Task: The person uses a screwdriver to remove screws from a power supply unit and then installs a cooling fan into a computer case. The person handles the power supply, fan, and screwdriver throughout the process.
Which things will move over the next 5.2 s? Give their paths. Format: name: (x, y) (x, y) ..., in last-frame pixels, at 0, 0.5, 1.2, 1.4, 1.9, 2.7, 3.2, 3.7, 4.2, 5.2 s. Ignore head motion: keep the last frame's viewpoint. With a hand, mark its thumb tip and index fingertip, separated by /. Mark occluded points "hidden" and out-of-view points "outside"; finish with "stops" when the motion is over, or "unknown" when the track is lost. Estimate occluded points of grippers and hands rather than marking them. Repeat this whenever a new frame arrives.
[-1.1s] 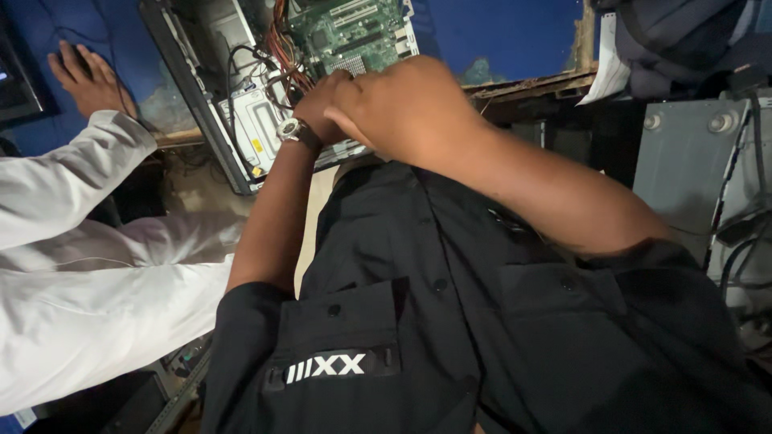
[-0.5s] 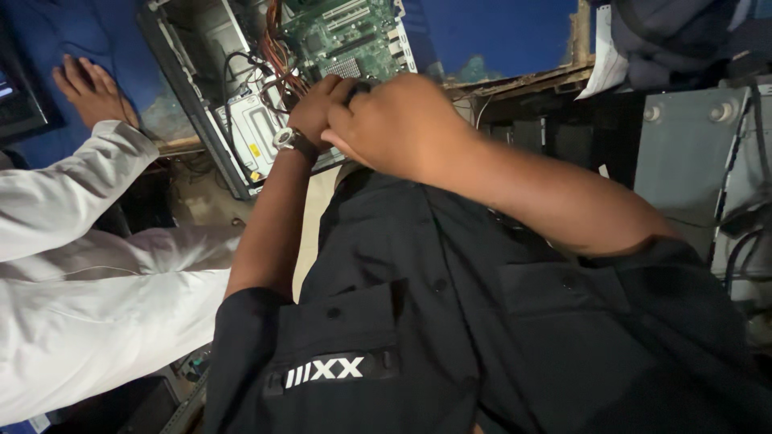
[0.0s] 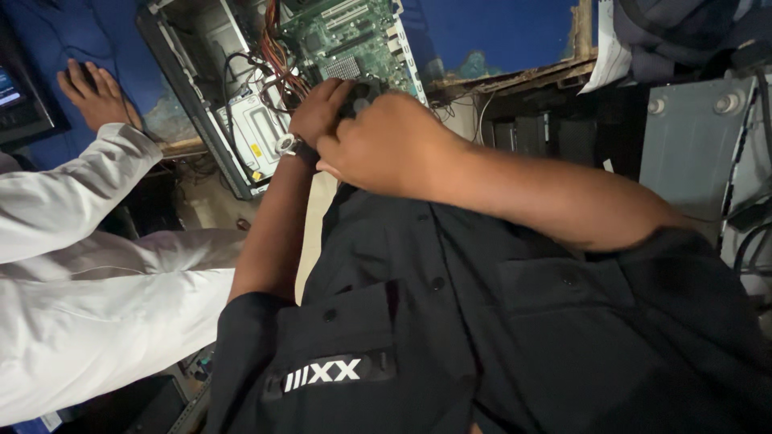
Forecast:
yellow-handled screwdriver: hidden hidden hidden hidden hidden (308, 145) (327, 142) (331, 133) (341, 145) (384, 158)
left hand: (343, 114)/(352, 80) (347, 110)/(354, 82) (352, 142)/(346, 118) (347, 139)/(344, 122) (349, 152)/(351, 129) (340, 153)/(328, 128) (350, 144)/(337, 114) (352, 141)/(350, 112) (367, 150)/(363, 112) (392, 161)/(391, 135)
right hand: (330, 167)/(352, 147) (349, 159)/(328, 140) (316, 153)/(301, 126) (306, 131)/(315, 109) (323, 153)/(300, 135) (290, 155)/(321, 122) (306, 157)/(338, 126) (334, 149)/(337, 121) (357, 175)/(334, 148) (374, 182)/(405, 156)

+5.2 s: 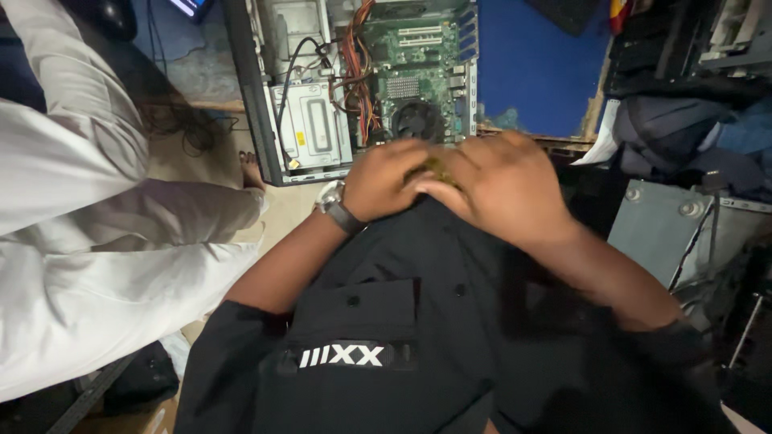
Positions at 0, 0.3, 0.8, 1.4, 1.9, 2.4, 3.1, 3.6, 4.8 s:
yellow-handled screwdriver: (434, 170) (435, 175) (426, 176) (416, 176) (413, 175) (410, 174) (485, 79) (469, 85) (386, 110)
left hand: (433, 175)/(440, 151) (429, 182)/(444, 156) (421, 182)/(430, 156) (417, 178)/(420, 149) (416, 183)/(417, 156) (399, 176)/(408, 154) (453, 96)/(465, 72) (432, 102)/(452, 75) (406, 106)/(409, 99)
right hand: (427, 190)/(464, 173) (423, 190)/(457, 166) (409, 188)/(438, 170) (401, 182)/(432, 168) (400, 177)/(428, 165) (411, 189)/(414, 161) (469, 94)/(493, 56) (463, 95)/(491, 56) (423, 72)/(422, 60)

